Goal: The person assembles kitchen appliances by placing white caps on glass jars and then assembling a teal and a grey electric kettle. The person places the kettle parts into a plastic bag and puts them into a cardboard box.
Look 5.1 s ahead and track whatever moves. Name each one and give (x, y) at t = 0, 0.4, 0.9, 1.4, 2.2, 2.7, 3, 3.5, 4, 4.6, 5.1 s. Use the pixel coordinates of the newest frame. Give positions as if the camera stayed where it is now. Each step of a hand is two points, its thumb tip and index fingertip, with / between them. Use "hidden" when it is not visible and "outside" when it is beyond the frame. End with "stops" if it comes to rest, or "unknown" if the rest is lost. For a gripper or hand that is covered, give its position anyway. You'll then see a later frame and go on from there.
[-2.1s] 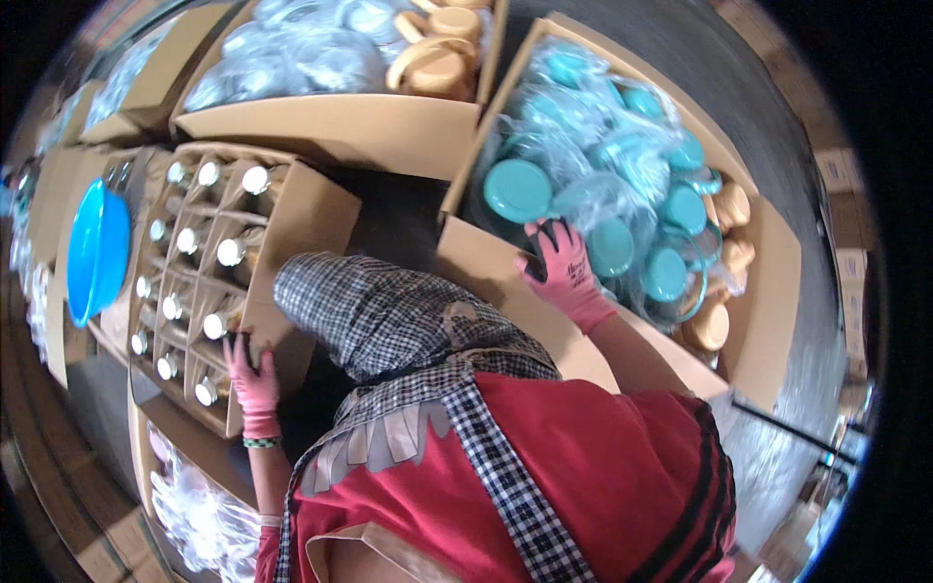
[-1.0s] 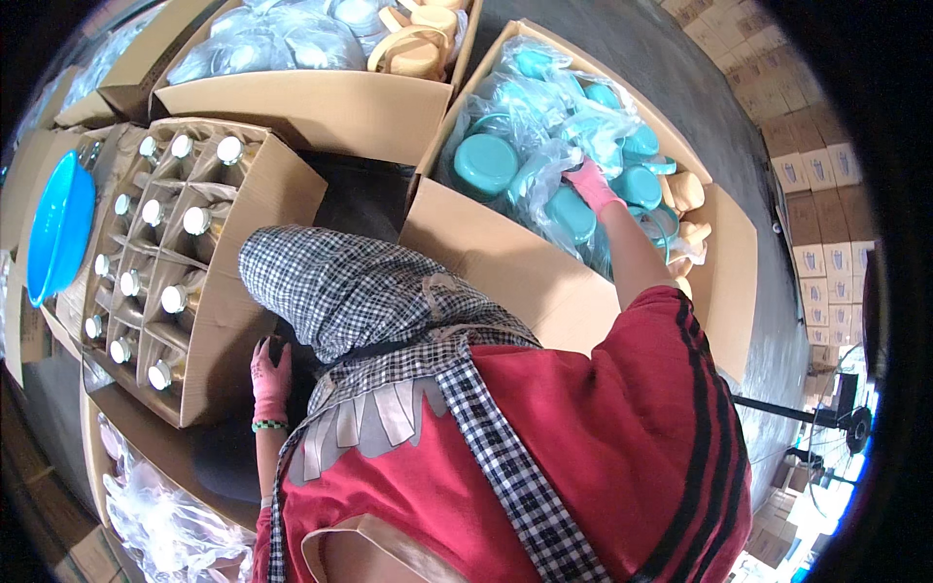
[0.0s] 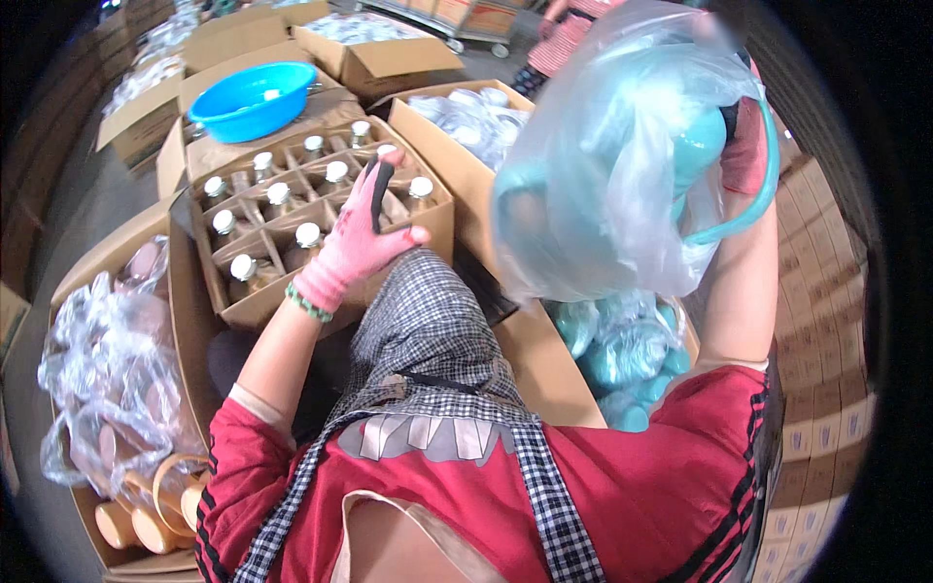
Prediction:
teal thermos jug body: (634, 168) (373, 221) (347, 270) (371, 280) (382, 249) (426, 233) (407, 259) (392, 247) (374, 203) (334, 255) (318, 274)
clear plastic bag: (620, 168) (404, 195) (357, 253) (328, 331) (328, 326) (360, 295) (340, 300) (328, 309) (323, 337) (293, 366) (307, 361)
round teal base with black center: hidden hidden hidden hidden hidden hidden hidden hidden (256, 244) (309, 162) (279, 190)
left hand: (420, 238)/(392, 161) (304, 286)/(288, 265) (310, 364)/(252, 304) (310, 403)/(279, 356) (351, 342)/(314, 313) (377, 342)/(345, 305) (381, 331)/(349, 297) (351, 330)/(314, 295) (304, 377)/(304, 358) (333, 419)/(333, 398) (277, 328)/(254, 310)
right hand: (713, 37)/(661, 21) (449, 54)/(412, 67) (409, 212)/(391, 212) (496, 259)/(482, 262) (476, 231)/(456, 138) (518, 234)/(502, 133) (526, 169)/(530, 174) (450, 230)/(434, 163) (455, 114)/(457, 93) (388, 336)/(386, 321) (371, 372)/(362, 349)

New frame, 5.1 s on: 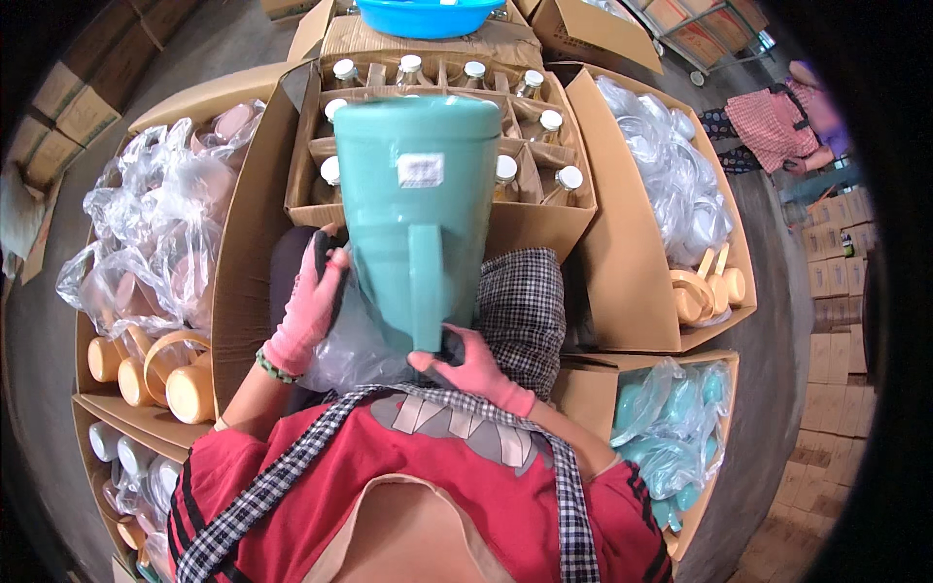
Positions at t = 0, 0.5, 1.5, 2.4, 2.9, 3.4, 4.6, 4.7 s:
teal thermos jug body: (418, 226) (476, 222) (436, 255) (417, 229) stops
clear plastic bag: (350, 343) (375, 356) (376, 347) stops
round teal base with black center: (417, 108) (513, 98) (469, 160) (482, 114) (541, 241) (554, 269) (569, 290) (569, 291)
left hand: (345, 263)/(330, 229) (383, 319)/(383, 294) (418, 151)/(428, 136) (532, 264)/(528, 128) (483, 304)/(490, 226) (488, 369)/(476, 292) (483, 382)/(492, 346) (481, 383)/(491, 350)
right hand: (420, 359)/(425, 327) (473, 365)/(469, 350) (552, 163)/(519, 149) (538, 178)/(542, 142) (582, 304)/(649, 242) (528, 328)/(599, 250) (536, 322)/(565, 267) (536, 324)/(564, 270)

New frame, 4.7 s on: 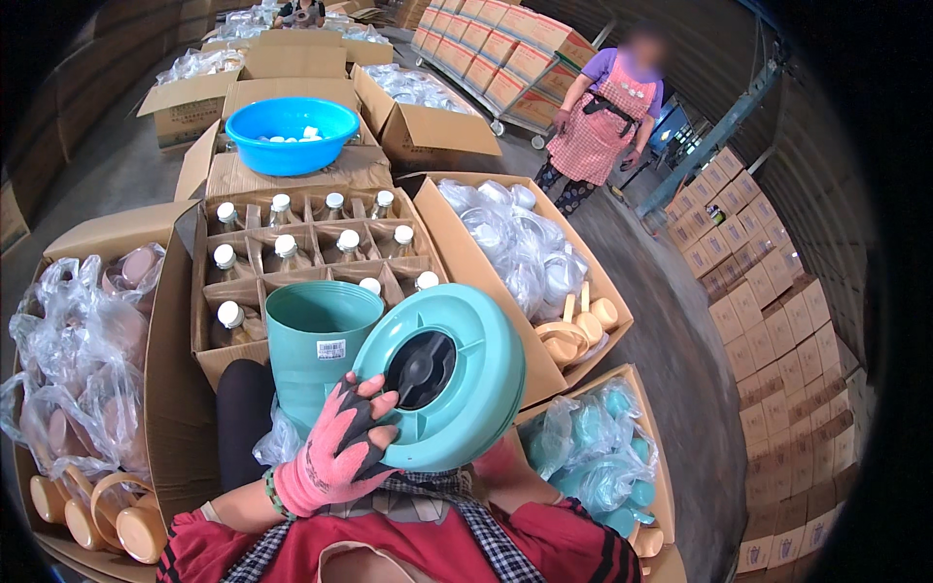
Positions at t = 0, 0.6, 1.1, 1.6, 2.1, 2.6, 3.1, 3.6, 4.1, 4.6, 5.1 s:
round teal base with black center: (437, 375) (434, 372) (383, 320) (236, 288) (236, 286) (237, 285) (238, 289) (239, 288) (234, 287) (174, 301) (169, 259)
silvery glass vacuum liner: hidden hidden hidden (425, 298) (429, 304) (424, 305) (425, 311) (422, 310) (436, 273) (444, 142) (271, 186)
small white cap: (427, 281) (427, 281) (427, 281) (427, 281) (424, 281) (416, 278) (417, 279) (419, 280) (471, 251) (561, 205) hidden
left hand: (392, 463)/(389, 433) (394, 460)/(384, 425) (338, 408)/(316, 355) (221, 329)/(227, 312) (217, 327)/(223, 310) (222, 324)/(229, 306) (225, 329)/(231, 314) (227, 329)/(233, 312) (225, 323)/(231, 303) (214, 277)/(226, 266) (198, 223)/(221, 212)
right hand: (422, 408)/(432, 361) (408, 405)/(420, 363) (470, 298)/(444, 285) (403, 303)/(414, 291) (423, 296)/(436, 278) (414, 299)/(430, 277) (414, 297)/(429, 282) (413, 303)/(429, 284) (442, 243)/(458, 222) (560, 169)/(549, 176) (349, 249)/(332, 233)

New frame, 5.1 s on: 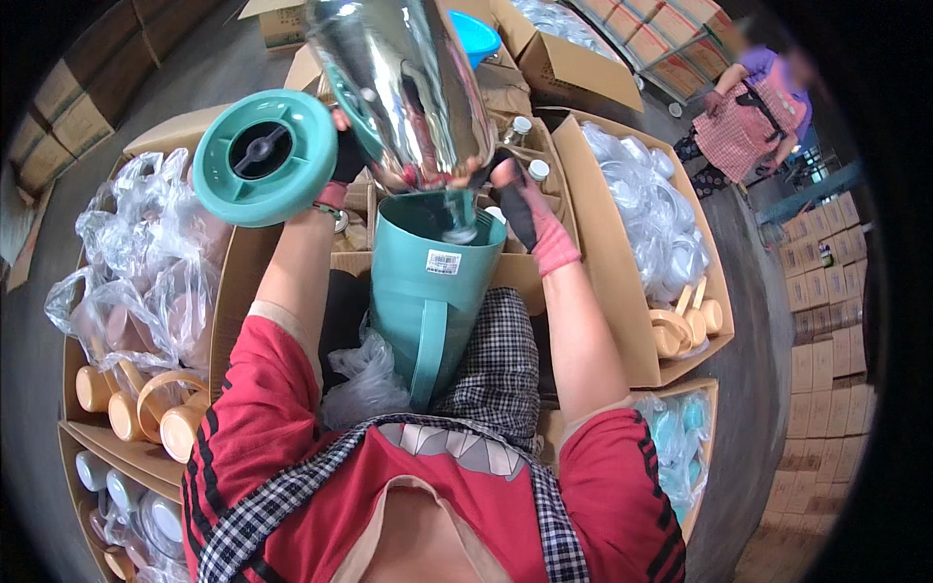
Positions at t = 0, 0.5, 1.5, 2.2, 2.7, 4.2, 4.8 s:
teal thermos jug body: (432, 296) (432, 296) (432, 296) (439, 308) (435, 307) (425, 320) (419, 317)
round teal base with black center: (265, 156) (307, 223) (338, 190) (455, 219) (453, 225) (452, 245) (438, 247)
silvery glass vacuum liner: (401, 87) (443, 187) (451, 251) hidden hidden hidden hidden
left hand: (306, 119)/(336, 109) (331, 181)/(361, 175) (341, 173)/(352, 156) (418, 244)/(413, 187) (394, 202)/(416, 193) (411, 225)/(411, 215) (383, 194)/(398, 198)
right hand: (488, 174)/(467, 152) (479, 204)/(499, 152) (486, 180)/(462, 174) (530, 180)/(483, 190) (516, 216)/(497, 205) (487, 215)/(458, 211) (510, 230)/(483, 232)

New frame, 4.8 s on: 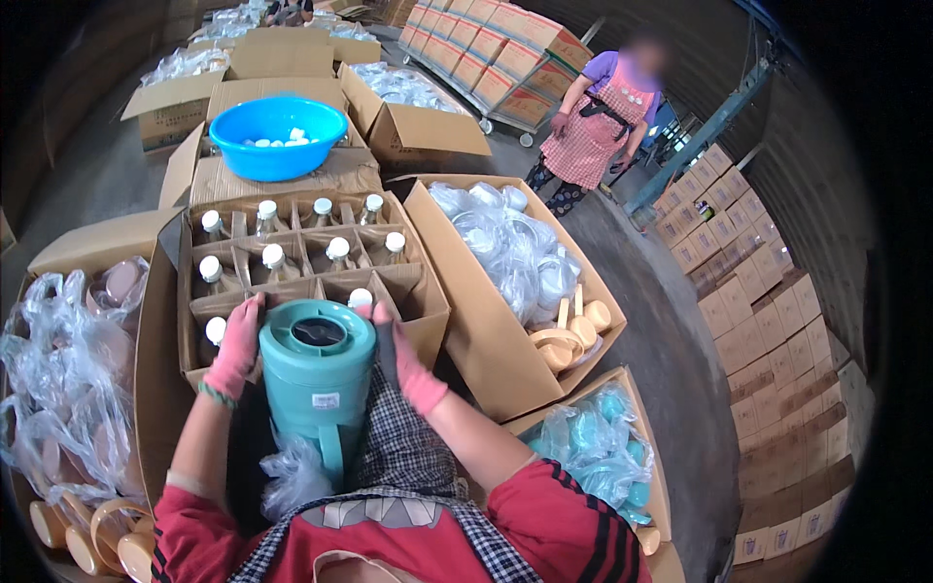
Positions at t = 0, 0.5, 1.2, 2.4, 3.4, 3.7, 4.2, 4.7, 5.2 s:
teal thermos jug body: (319, 405) (328, 409) (334, 410) (314, 409) (327, 414) (316, 426) stops
round teal base with black center: (318, 338) (325, 345) (330, 347) (312, 345) (327, 349) (323, 363) (341, 377) stops
left hand: (260, 299)/(275, 299) (287, 340)/(283, 315) (276, 339)/(279, 323) (286, 340)/(282, 341) (334, 366)/(321, 364) (269, 315)/(294, 321) (305, 337)/(319, 344) (301, 329)/(312, 342) (304, 327)/(312, 341)
right hand: (376, 307)/(355, 315) (373, 285)/(343, 304) (366, 290)/(341, 306) (354, 317)/(340, 319) (355, 315)/(338, 319) (348, 355)/(347, 327) (352, 376)/(349, 370) (332, 373)/(344, 374) (322, 377)/(348, 372)

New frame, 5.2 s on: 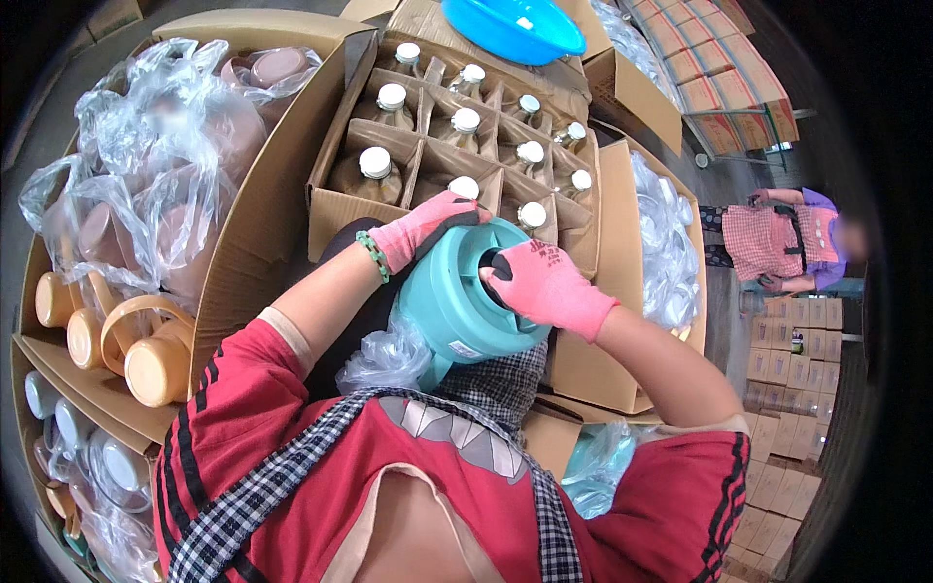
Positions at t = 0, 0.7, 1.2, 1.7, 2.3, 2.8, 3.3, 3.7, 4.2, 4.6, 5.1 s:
teal thermos jug body: (449, 318) (502, 313) (517, 314) (532, 384) stops
clear plastic bag: (385, 359) (385, 359) (135, 1) (427, 112) (618, 174) (712, 112) (747, 228) (673, 221) (703, 195) (703, 218) (555, 128)
round teal base with black center: (491, 284) (563, 282) (585, 247) (609, 238) stops
left hand: (488, 213)/(486, 230) (434, 341)/(432, 291) (94, 116)/(68, 72) (328, 220)/(290, 165) (476, 141)/(439, 51) (595, 146)/(570, 112) (655, 334)/(670, 258) (566, 217)/(606, 153) (576, 161)/(595, 91) (615, 55)/(640, 53) (448, 136)/(431, 157)
right hand: (486, 275)/(509, 283) (492, 370)/(454, 370) (486, 383)/(469, 387) (585, 375)/(573, 327) (705, 271)/(672, 222) (655, 284)/(720, 237) (602, 310)/(671, 234) (584, 398)/(600, 334) (627, 372)/(633, 329) (642, 404)/(644, 330) (601, 255)/(592, 243)

